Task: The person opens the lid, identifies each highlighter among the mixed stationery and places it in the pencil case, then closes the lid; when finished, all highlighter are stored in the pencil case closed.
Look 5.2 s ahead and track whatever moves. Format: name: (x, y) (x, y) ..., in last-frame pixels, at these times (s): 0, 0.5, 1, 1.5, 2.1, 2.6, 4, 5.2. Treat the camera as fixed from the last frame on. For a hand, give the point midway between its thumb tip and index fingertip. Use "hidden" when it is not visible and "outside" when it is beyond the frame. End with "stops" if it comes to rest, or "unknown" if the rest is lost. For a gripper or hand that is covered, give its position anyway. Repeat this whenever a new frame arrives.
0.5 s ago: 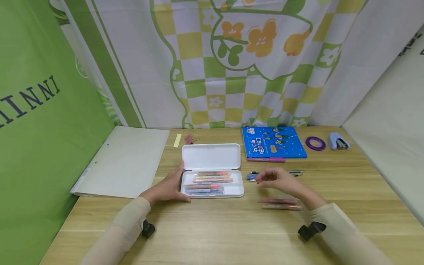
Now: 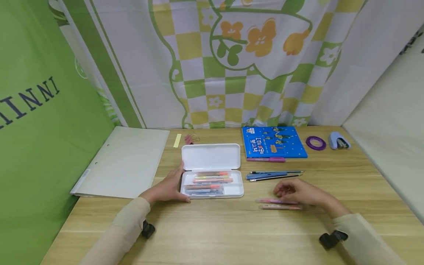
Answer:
pink highlighter: (278, 201) (276, 200) (261, 189) (217, 177) (213, 180) stops
orange-tipped beige highlighter: (281, 207) (281, 207) (281, 207) (281, 207) (281, 207) (281, 207) (277, 205) (211, 176)
right hand: (279, 195) (280, 197) (265, 186) (226, 177) (220, 177) (240, 175) (280, 203) (215, 175)

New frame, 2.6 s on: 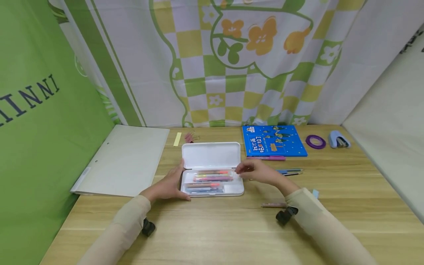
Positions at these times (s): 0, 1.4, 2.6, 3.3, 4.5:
orange-tipped beige highlighter: (276, 205) (278, 203) (212, 174) stops
right hand: (240, 173) (280, 201) (215, 174) (218, 170) (245, 149)

